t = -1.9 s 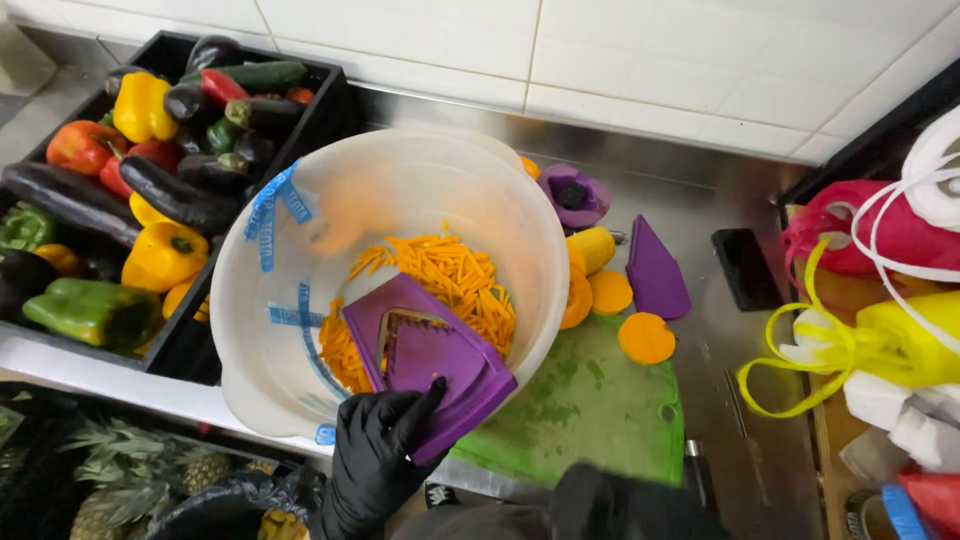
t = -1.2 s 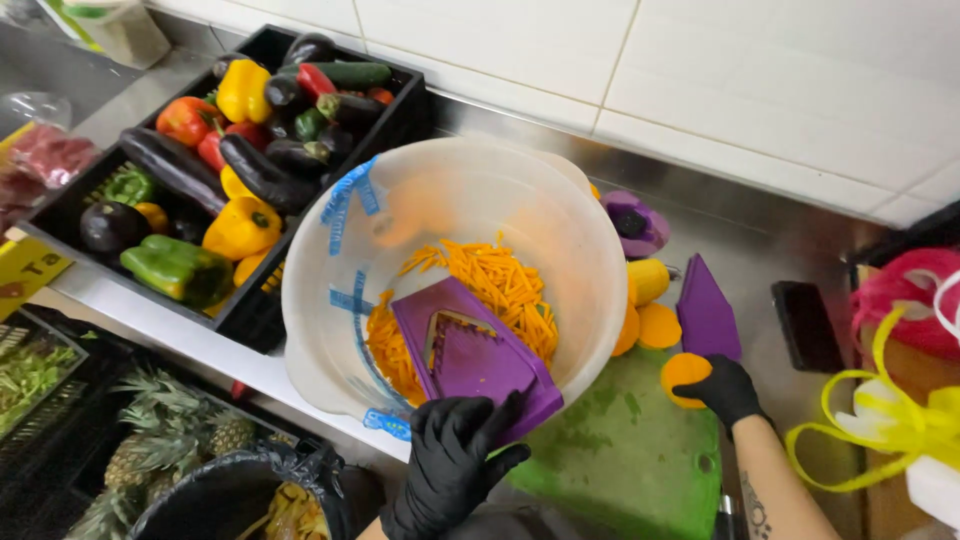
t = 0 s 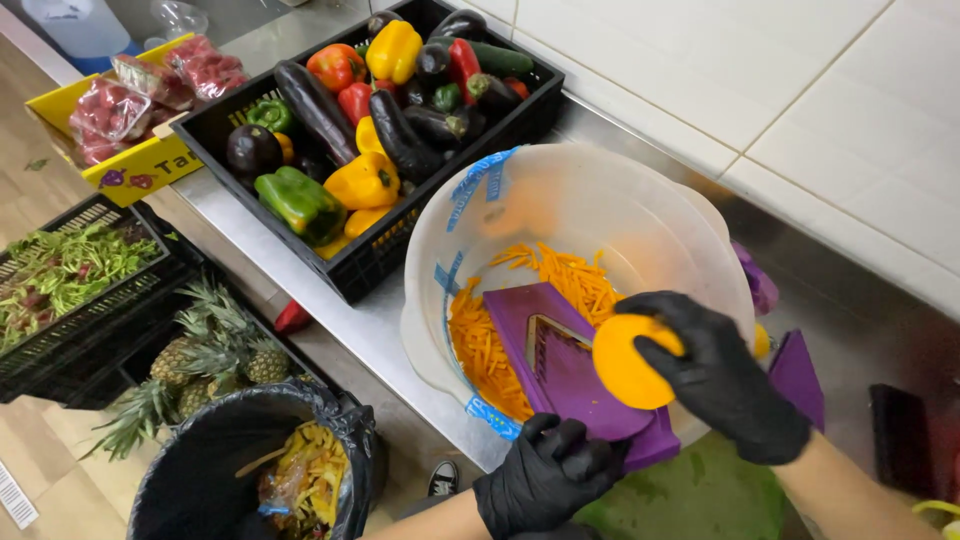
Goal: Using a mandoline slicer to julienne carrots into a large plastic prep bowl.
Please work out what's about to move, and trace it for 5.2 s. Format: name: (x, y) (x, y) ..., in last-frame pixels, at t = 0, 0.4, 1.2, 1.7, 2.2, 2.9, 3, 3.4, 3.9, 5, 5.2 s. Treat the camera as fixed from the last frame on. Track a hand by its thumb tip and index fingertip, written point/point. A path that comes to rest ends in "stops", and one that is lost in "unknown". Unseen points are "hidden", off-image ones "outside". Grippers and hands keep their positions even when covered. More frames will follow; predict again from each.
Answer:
purple mandoline slicer: (578, 375) (576, 389) (575, 388) (580, 394) (577, 387) (578, 390) (578, 401) (575, 396) (578, 392) (577, 400) (575, 390)
round orange squash piece: (638, 360) (541, 346) (543, 366) (526, 296) (527, 319) (528, 357) (533, 352) (553, 331) hidden (522, 304) (552, 384)
left hand: (598, 475)/(624, 460) (608, 492)/(611, 469) (592, 499)/(597, 484) (577, 507)/(594, 493) (588, 507)/(601, 492) (591, 517)/(614, 490) (589, 512)/(611, 492) (592, 518)/(614, 493) (592, 515)/(616, 487) (587, 517)/(608, 495) (599, 506)/(612, 489)
right hand: (641, 343)/(631, 308) (538, 332)/(530, 310) (537, 351)/(526, 332) (518, 277)/(516, 270) (503, 291)/(503, 283) (515, 337)/(513, 323) (508, 310)/(506, 300) (547, 317)/(536, 303) (502, 304)/(503, 290) (508, 285)/(511, 283) (544, 375)/(538, 358)

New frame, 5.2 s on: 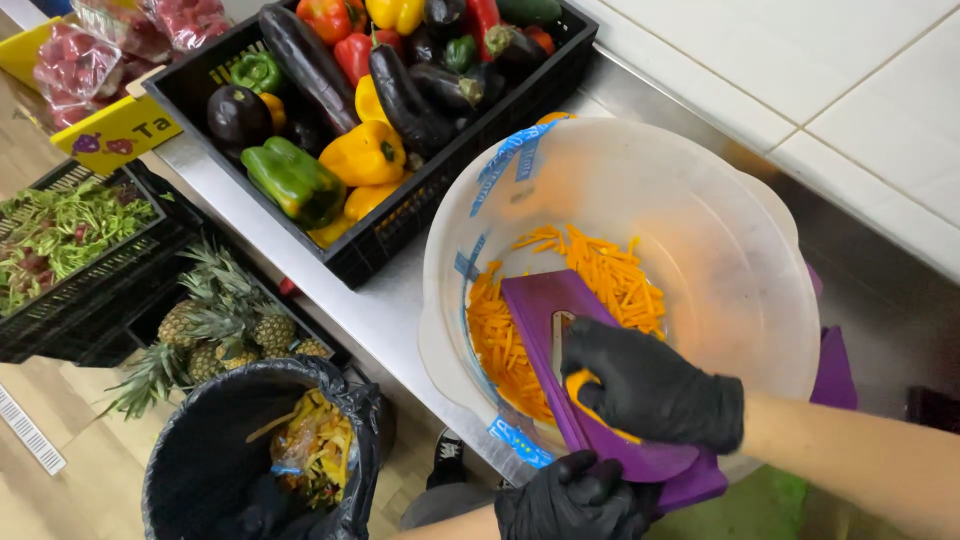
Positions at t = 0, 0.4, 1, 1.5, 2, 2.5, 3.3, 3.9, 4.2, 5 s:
round orange squash piece: (591, 402) (573, 378) (552, 348) (545, 300) (582, 294) (623, 286) (592, 382) (592, 394) (554, 316) (556, 337)
right hand: (575, 379)/(569, 360) (523, 281)/(525, 270) (550, 350)/(546, 333) (530, 282)/(534, 277) (514, 295)/(516, 282) (629, 276)/(612, 270) (587, 352)/(594, 348) (586, 365)/(597, 360) (551, 303)/(563, 303) (545, 322)/(560, 319)

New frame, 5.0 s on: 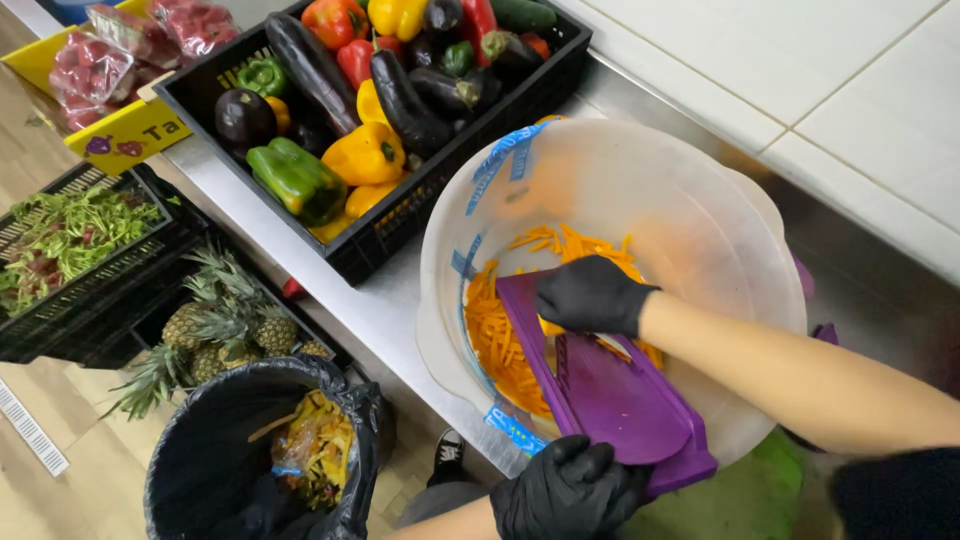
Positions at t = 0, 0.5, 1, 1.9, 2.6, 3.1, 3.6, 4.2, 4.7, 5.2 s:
round orange squash piece: (552, 324) (553, 332) (554, 340) (528, 299) (601, 367) (591, 366) (551, 315) (591, 264) (596, 296) (590, 358)
left hand: (616, 505)/(638, 479) (626, 500)/(638, 483) (626, 502)/(636, 483) (614, 509)/(630, 494) (636, 495)/(648, 470) (636, 494)/(644, 473) (629, 498)/(636, 484) (635, 492)/(655, 466) (642, 488)/(658, 464) (636, 495)/(652, 471)
right hand: (541, 308)/(557, 306) (520, 289)/(532, 285) (549, 320)/(544, 299) (526, 283)/(527, 268) (593, 376)/(595, 352) (602, 373)/(578, 351) (559, 319)/(547, 317) (593, 274)/(586, 263) (600, 312)/(584, 280) (600, 372)/(578, 343)

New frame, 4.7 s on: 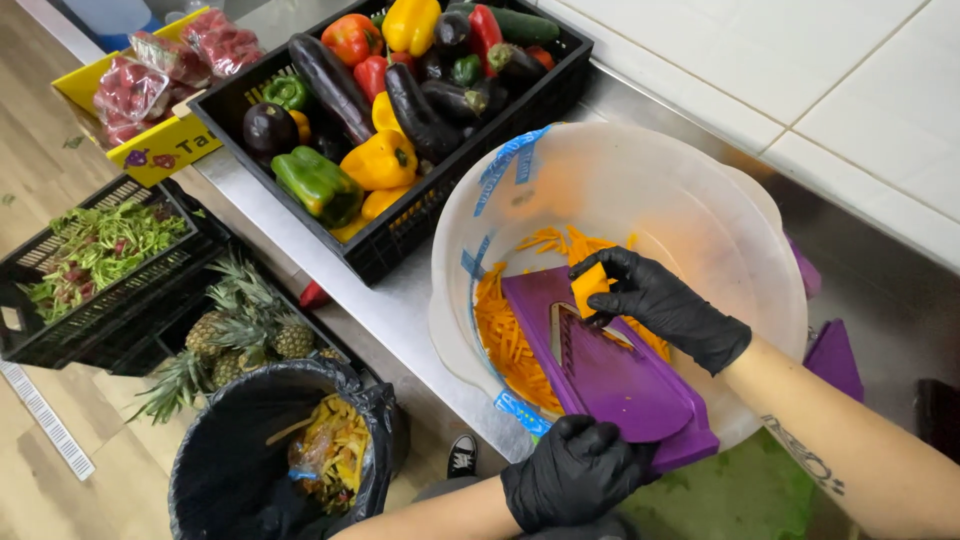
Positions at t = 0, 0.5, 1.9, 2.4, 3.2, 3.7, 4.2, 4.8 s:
purple mandoline slicer: (605, 370) (604, 374) (598, 373) (597, 392) stops
round orange squash piece: (591, 289) (586, 350) (537, 276) (618, 331) (547, 321) (576, 389) (545, 323) (570, 378)
left hand: (637, 475)/(653, 450) (631, 482)/(646, 458) (616, 496)/(635, 471) (611, 515)/(628, 491) (603, 515)/(617, 488) (599, 513)/(621, 490) (602, 509)/(628, 481) (604, 502)/(627, 473)
right hand: (594, 305)/(580, 274) (597, 364)/(574, 335) (543, 288)/(532, 271) (628, 345)/(609, 311) (550, 327)/(546, 314) (587, 393)/(571, 368) (547, 330)/(546, 317) (583, 381)/(568, 363)

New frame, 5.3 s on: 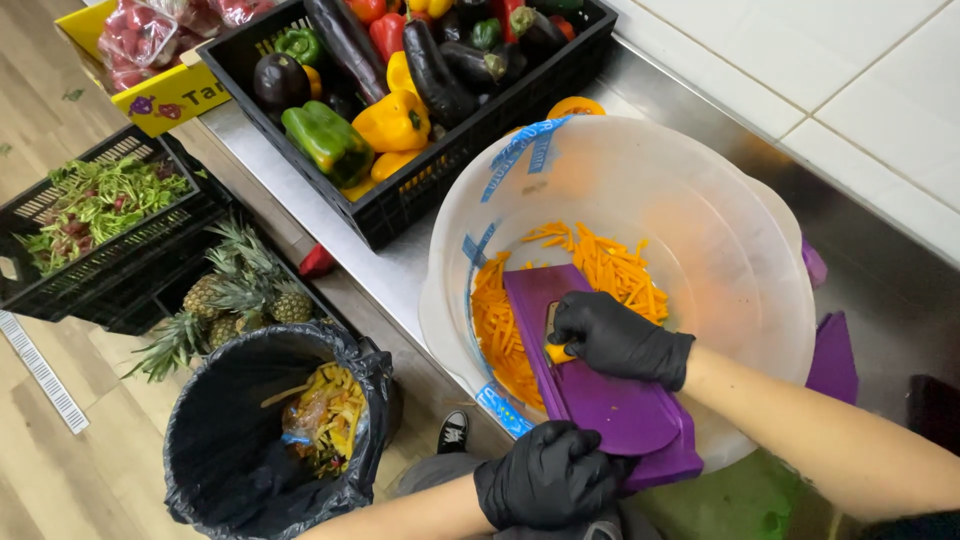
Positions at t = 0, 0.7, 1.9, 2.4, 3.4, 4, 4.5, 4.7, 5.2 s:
round orange squash piece: (559, 353) (541, 284) (560, 322) (552, 281) (549, 303) (559, 335) (562, 357) (559, 345) (541, 295)
right hand: (567, 352)/(561, 340) (551, 283)/(543, 273) (567, 338)/(541, 316) (557, 294)/(543, 271) (556, 315)/(551, 297) (569, 340)/(563, 325) (577, 369)/(560, 346) (573, 351)/(555, 332) (549, 298)/(545, 290)

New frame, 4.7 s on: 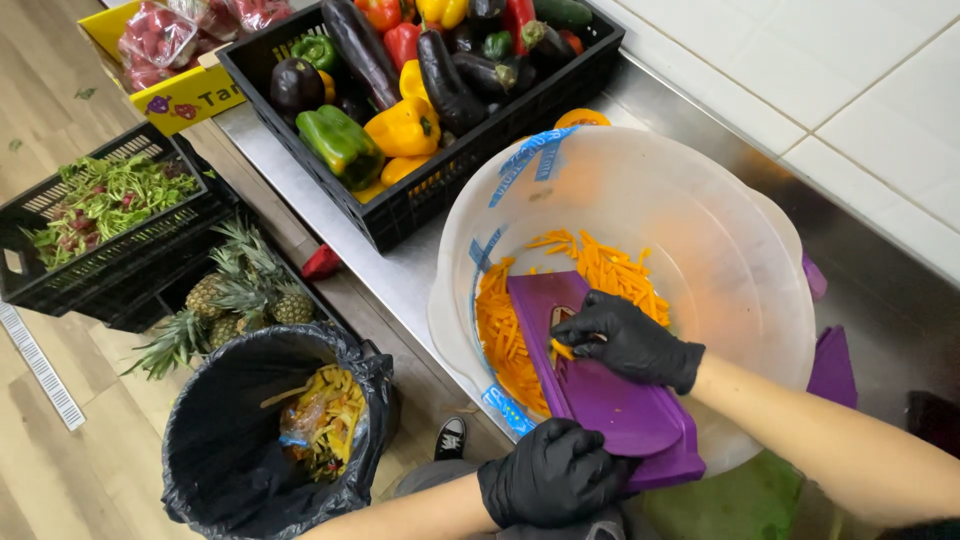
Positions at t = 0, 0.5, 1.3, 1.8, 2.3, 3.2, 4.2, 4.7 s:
purple mandoline slicer: (600, 380) (598, 382) (591, 380) (579, 270) (586, 175) (553, 150) stops
round orange squash piece: (562, 349) (545, 302) hidden hidden hidden hidden hidden hidden
bunch of orange julienne strips: hidden hidden hidden hidden hidden (552, 303) (644, 245) (648, 246)
left hand: (604, 491)/(626, 466) (602, 494)/(622, 468) (587, 484)/(616, 460) (579, 305)/(572, 270) (597, 146)/(594, 102) (535, 141)/(487, 67) (633, 240)/(650, 263) (632, 279)/(628, 266)
right hand: (576, 356)/(559, 337) (552, 304)/(549, 297) (635, 248)/(619, 184) (911, 383)/(894, 368) (665, 307)/(664, 279) (570, 313)/(542, 297) (636, 243)/(644, 208) (652, 244)/(651, 214)

